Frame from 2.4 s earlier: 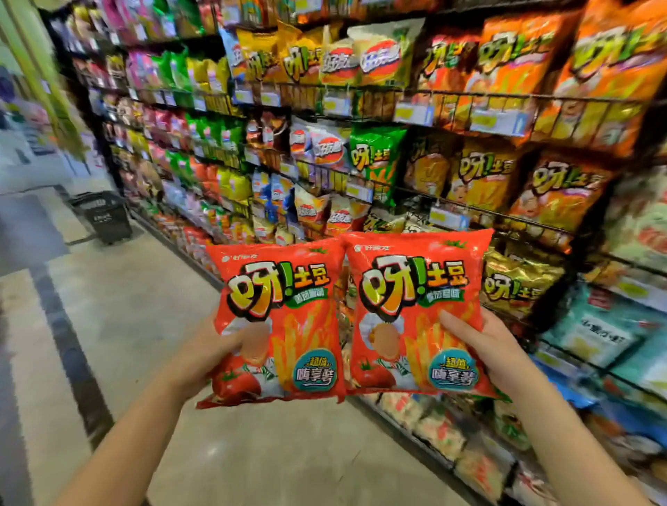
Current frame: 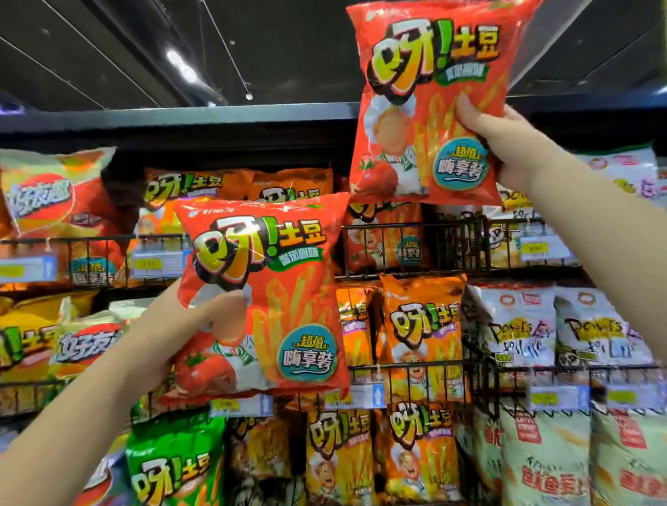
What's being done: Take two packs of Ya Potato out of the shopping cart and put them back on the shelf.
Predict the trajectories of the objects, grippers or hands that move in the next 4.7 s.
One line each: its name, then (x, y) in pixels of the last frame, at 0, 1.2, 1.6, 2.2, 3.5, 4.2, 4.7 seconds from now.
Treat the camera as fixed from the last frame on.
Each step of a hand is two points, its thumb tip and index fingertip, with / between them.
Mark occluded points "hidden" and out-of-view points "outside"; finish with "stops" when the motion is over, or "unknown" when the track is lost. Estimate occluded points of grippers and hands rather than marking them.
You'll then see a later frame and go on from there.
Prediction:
red Ya Potato chip bag: (432, 102) (383, 183) (398, 205) (399, 211) stops
red Ya Potato chip bag: hidden hidden (279, 304) (276, 307) (274, 124) (278, 195) (280, 214)
right hand: (454, 104)/(450, 105) (394, 192)/(399, 179) (407, 206)/(415, 209) (411, 210)/(424, 208) (315, 140)/(345, 117) (307, 200)/(333, 186) (302, 196)/(337, 191)

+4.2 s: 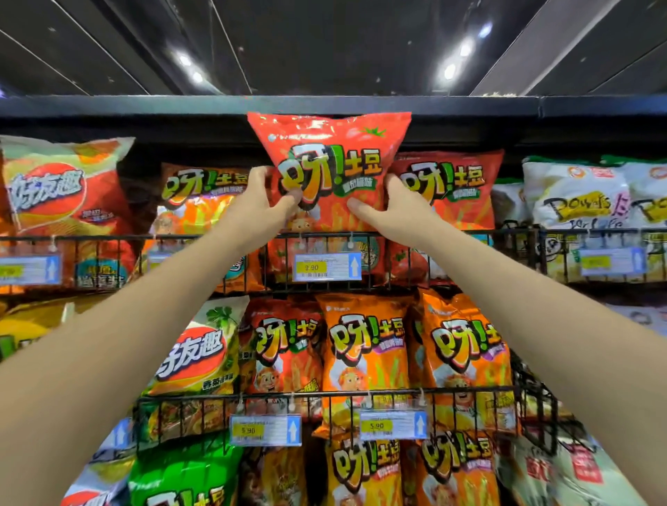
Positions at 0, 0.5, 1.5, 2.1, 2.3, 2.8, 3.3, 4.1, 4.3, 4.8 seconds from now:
red Ya Potato chip bag: (327, 193) (323, 215) (328, 218) stops
left hand: (299, 190)/(278, 174) (300, 192)/(269, 164) (361, 210)/(342, 161) (366, 220)/(340, 172) (364, 204)/(342, 172) (377, 270)/(363, 218) (396, 362)/(387, 313) (399, 366)/(378, 316) (397, 369)/(378, 316) (430, 456)/(417, 392)
right hand: (348, 201)/(372, 187) (339, 197)/(373, 194) (409, 205)/(437, 161) (408, 221)/(433, 168) (413, 210)/(438, 169) (443, 290)/(455, 245) (450, 359)/(463, 308) (439, 360)/(453, 306) (442, 363)/(454, 313) (473, 460)/(478, 401)

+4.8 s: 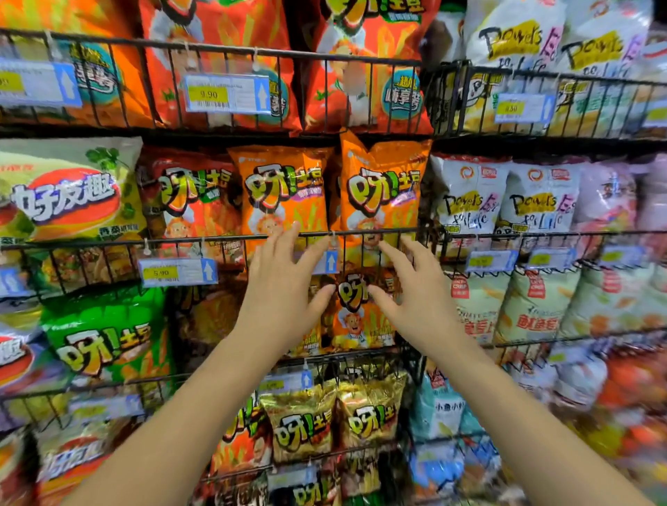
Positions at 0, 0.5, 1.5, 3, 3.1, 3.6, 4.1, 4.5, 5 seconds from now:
white Oishi shrimp flakes bag: hidden hidden hidden (660, 84) (660, 84) (660, 84) (660, 84) outside (636, 85)
left hand: (333, 282)/(327, 232) (322, 344)/(298, 311) (280, 333)/(262, 318) (533, 277)/(517, 225) (546, 256)/(531, 203) (608, 196)/(601, 140) outside outside (645, 67)/(615, 72)
right hand: (370, 284)/(382, 240) (366, 332)/(375, 296) (311, 336)/(326, 328) (577, 284)/(576, 244) (592, 264)/(594, 224) (666, 200)/outside outside outside (657, 82)/(661, 85)

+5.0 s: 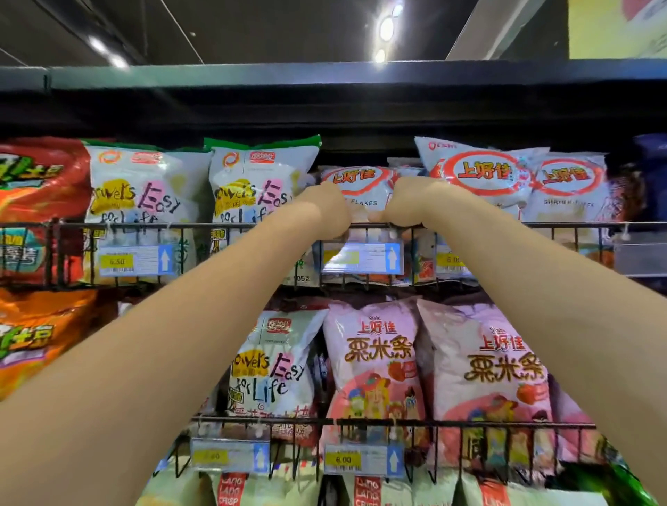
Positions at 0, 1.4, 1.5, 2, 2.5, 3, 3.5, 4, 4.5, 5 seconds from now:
white Oishi shrimp flakes bag: (479, 203) (479, 203) (479, 203) (477, 207) (472, 207) (464, 210) (461, 202) (467, 207) (455, 209) (462, 208)
left hand: (335, 203)/(325, 208) (417, 207)/(400, 176) (449, 207)/(427, 172) (454, 186)/(438, 149) (448, 193)/(443, 150) (391, 190)/(356, 155) (377, 202)/(348, 168) (370, 187)/(349, 168) (380, 210)/(351, 169) (395, 197)/(368, 197)
right hand: (373, 216)/(390, 218) (490, 169)/(499, 150) (537, 170)/(562, 145) (519, 185)/(544, 160) (502, 203)/(525, 159) (458, 213)/(470, 142) (453, 210)/(463, 142) (450, 203)/(462, 152) (452, 206)/(457, 153) (463, 200)/(461, 169)

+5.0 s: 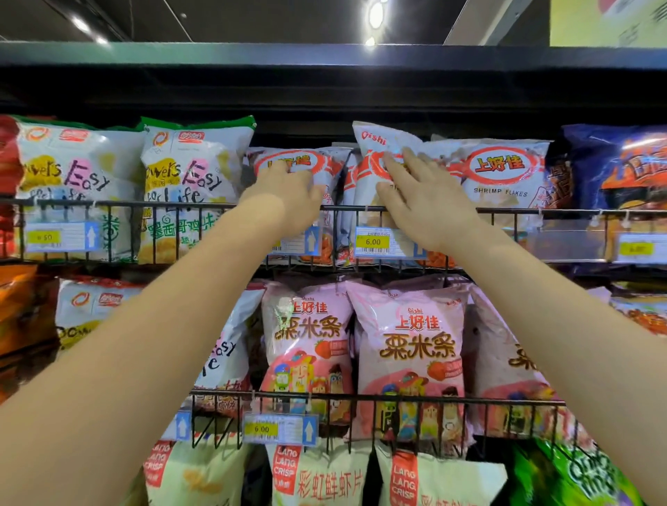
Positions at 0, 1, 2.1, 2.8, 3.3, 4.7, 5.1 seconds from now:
left hand: (320, 180)/(304, 181) (620, 231)/(587, 193) outside (634, 370)/(586, 326) (649, 365)/(591, 322) (531, 477)/(492, 420) outside/(331, 448)
right hand: (386, 183)/(390, 154) outside outside outside (665, 380)/(655, 342) (586, 482)/(577, 414) (433, 498)/(437, 420)

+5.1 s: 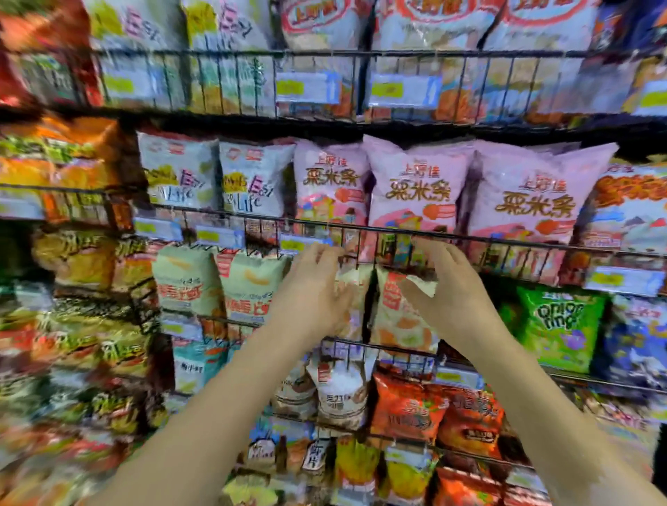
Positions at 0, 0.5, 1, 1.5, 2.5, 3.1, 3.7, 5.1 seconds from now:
left hand: (351, 283)/(338, 249) (245, 253)/(233, 220) (181, 208)/(183, 184) (218, 193)/(225, 176) (186, 185)/(199, 167) (197, 182)/(199, 165) (192, 184)/(200, 165) (603, 401)/(587, 350)
right hand: (402, 276)/(417, 236) (291, 239)/(301, 201) (242, 190)/(257, 177) (271, 196)/(283, 183) (249, 195)/(255, 163) (253, 200)/(263, 179) (248, 196)/(257, 172) outside

